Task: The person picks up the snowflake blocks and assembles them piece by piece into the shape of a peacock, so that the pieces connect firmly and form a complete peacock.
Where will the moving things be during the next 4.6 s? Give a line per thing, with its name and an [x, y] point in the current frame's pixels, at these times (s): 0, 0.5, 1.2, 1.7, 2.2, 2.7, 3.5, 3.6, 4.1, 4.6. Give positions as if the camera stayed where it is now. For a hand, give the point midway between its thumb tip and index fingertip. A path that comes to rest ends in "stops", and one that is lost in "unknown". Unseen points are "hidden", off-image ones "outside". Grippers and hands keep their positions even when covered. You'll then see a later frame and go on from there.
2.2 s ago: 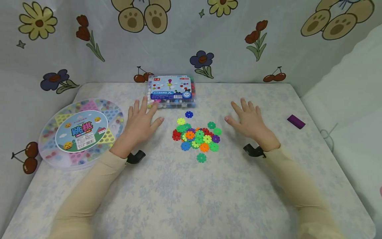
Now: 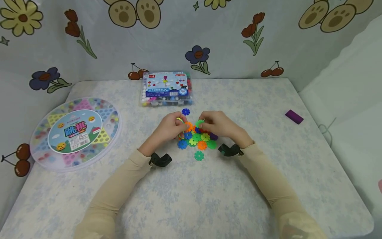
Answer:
orange snowflake block: [190, 126] [189, 123] [191, 126] [190, 114] [181, 107] [180, 107] [188, 115] [189, 115] [189, 117] [186, 114]
light green snowflake block: [200, 124] [198, 121] [198, 125] [197, 117] [185, 113] [182, 115] [188, 121] stops
red snowflake block: [203, 129] [203, 129] [203, 129] [203, 129] [203, 129] [204, 127] [197, 116] [197, 115] [196, 118] [193, 113]
left hand: [190, 125] [192, 119] [193, 122] [192, 114] [182, 105] [181, 104] [190, 111] [191, 112] [191, 114] [187, 111]
right hand: [202, 126] [200, 123] [198, 128] [199, 121] [204, 120] [205, 130] [200, 118] [200, 118] [199, 121] [208, 111]

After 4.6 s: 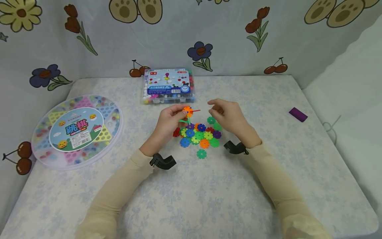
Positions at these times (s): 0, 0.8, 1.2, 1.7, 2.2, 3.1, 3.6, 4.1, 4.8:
orange snowflake block: [188, 112] [188, 110] [193, 114] [196, 117] [196, 118] [186, 109] [185, 107] [190, 111] [194, 114]
light green snowflake block: [189, 120] [196, 113] [199, 118] hidden hidden [193, 107] [189, 101] [195, 106] [198, 108]
red snowflake block: [196, 111] [189, 102] [195, 107] [199, 110] [199, 111] [181, 103] [178, 102] [184, 104] [186, 107]
teal green snowflake block: [211, 120] [212, 117] [207, 113] [204, 115] [203, 116] [188, 103] [184, 99] [190, 103] [193, 104]
bright green snowflake block: [218, 126] [218, 126] [218, 126] [218, 126] [218, 126] [218, 126] [219, 126] [205, 111] [203, 114]
left hand: [190, 109] [188, 109] [194, 112] [197, 115] [198, 117] [188, 110] [184, 107] [187, 109] [193, 113]
right hand: [210, 109] [216, 119] [211, 115] [207, 116] [208, 116] [218, 111] [224, 127] [208, 115] [205, 117]

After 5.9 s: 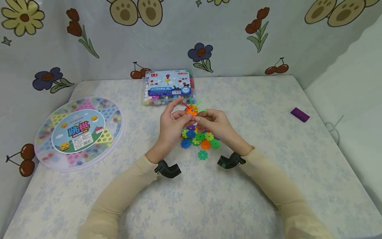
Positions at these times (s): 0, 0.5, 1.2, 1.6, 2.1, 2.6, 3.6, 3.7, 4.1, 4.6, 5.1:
orange snowflake block: [192, 111] [196, 113] [201, 112] [199, 114] [198, 115] [199, 113] [199, 114] [199, 114] [204, 111] [201, 113] [201, 114]
light green snowflake block: [198, 104] [202, 105] [205, 104] [204, 106] [201, 109] [201, 107] [204, 105] [204, 105] [208, 105] [205, 106] [205, 107]
red snowflake block: [185, 105] [188, 109] [178, 103] [188, 109] [188, 111] [190, 113] [191, 111] [192, 112] [184, 105] [191, 109] [191, 110]
teal green snowflake block: [191, 102] [194, 105] [197, 104] [195, 105] [194, 108] [194, 108] [196, 106] [195, 106] [200, 103] [197, 107] [197, 107]
bright green snowflake block: [201, 110] [205, 111] [210, 109] [208, 111] [207, 113] [208, 112] [209, 110] [209, 110] [214, 108] [211, 110] [210, 112]
left hand: [190, 105] [190, 107] [184, 101] [191, 108] [191, 112] [195, 113] [191, 108] [191, 109] [183, 101] [191, 108] [193, 108]
right hand: [199, 118] [201, 118] [204, 117] [203, 117] [203, 121] [203, 120] [204, 118] [203, 118] [208, 117] [205, 118] [204, 119]

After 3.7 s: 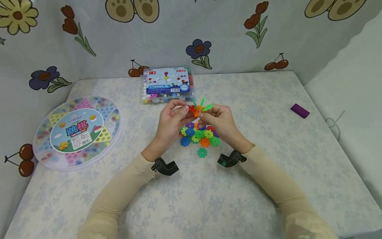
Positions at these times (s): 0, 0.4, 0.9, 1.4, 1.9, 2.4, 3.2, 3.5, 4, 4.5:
orange snowflake block: [198, 112] [203, 109] [200, 111] [199, 111] [200, 111] [202, 110] [202, 111] [200, 111] [200, 110] [207, 101]
light green snowflake block: [202, 103] [206, 102] [204, 104] [204, 105] [205, 105] [207, 103] [206, 104] [204, 103] [204, 102] [213, 94]
red snowflake block: [190, 110] [182, 103] [189, 107] [190, 108] [190, 107] [182, 101] [192, 111] [191, 108] [191, 107] [200, 96]
teal green snowflake block: [194, 104] [199, 101] [195, 104] [195, 105] [196, 104] [198, 103] [197, 104] [196, 104] [196, 102] [206, 92]
bright green snowflake block: [207, 108] [212, 106] [210, 108] [209, 110] [210, 109] [213, 108] [211, 109] [210, 108] [209, 107] [216, 99]
left hand: [189, 107] [181, 99] [189, 106] [192, 106] [193, 102] [185, 98] [194, 107] [194, 105] [192, 105] [194, 131]
right hand: [202, 116] [207, 115] [204, 116] [203, 116] [203, 115] [205, 116] [205, 117] [203, 116] [204, 114] [210, 105]

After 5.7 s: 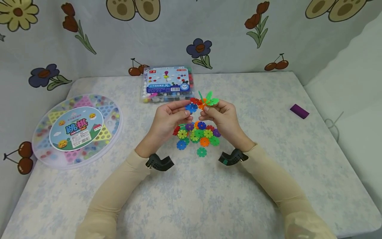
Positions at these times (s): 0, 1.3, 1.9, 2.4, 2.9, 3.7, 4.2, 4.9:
orange snowflake block: [203, 104] [204, 103] [198, 112] [203, 103] [200, 108] [196, 116] [203, 105] [203, 106]
light green snowflake block: [209, 97] [211, 96] [202, 106] [212, 96] [207, 100] [201, 108] [210, 99] [209, 100]
red snowflake block: [196, 102] [196, 100] [189, 113] [197, 100] [193, 105] [188, 117] [196, 103] [195, 105]
teal green snowflake block: [201, 96] [203, 95] [193, 106] [205, 95] [199, 99] [192, 109] [202, 98] [201, 99]
bright green snowflake block: [213, 102] [216, 101] [206, 109] [215, 101] [210, 104] [204, 112] [213, 104] [211, 104]
light blue snowflake block: [191, 108] [189, 113] [190, 120] [189, 114] [191, 113] [188, 124] [194, 109] [194, 111]
left hand: [191, 107] [190, 107] [188, 109] [188, 109] [192, 106] [191, 108] [193, 111] [193, 116]
right hand: [207, 110] [207, 107] [198, 116] [208, 106] [204, 110] [198, 119] [205, 110] [205, 110]

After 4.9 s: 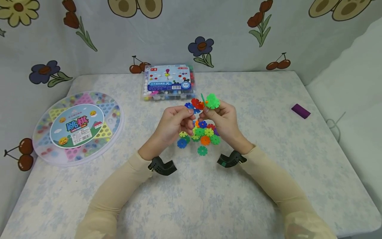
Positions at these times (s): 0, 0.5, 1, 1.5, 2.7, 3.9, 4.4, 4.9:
orange snowflake block: [205, 105] [203, 104] [201, 104] [190, 104] [185, 101] [189, 104] stops
light green snowflake block: [211, 99] [211, 100] [208, 98] [197, 99] [194, 99] [199, 105] stops
red snowflake block: [197, 104] [196, 102] [194, 100] [183, 96] [181, 93] [187, 98] [185, 98] [184, 97]
teal green snowflake block: [203, 98] [202, 97] [200, 96] [189, 96] [190, 95] [196, 99] [194, 98] [193, 97]
bright green snowflake block: [213, 103] [212, 104] [211, 104] [199, 105] [194, 104] [197, 110] stops
light blue snowflake block: [196, 110] [194, 108] [192, 108] [180, 101] [176, 97] [181, 99] stops
yellow snowflake block: [209, 132] [209, 132] [209, 132] [209, 132] [206, 109] [204, 114] stops
left hand: [194, 115] [194, 113] [198, 112] [188, 106] [186, 103] [191, 106] stops
right hand: [206, 109] [205, 110] [205, 111] [201, 113] [209, 113] [206, 117] stops

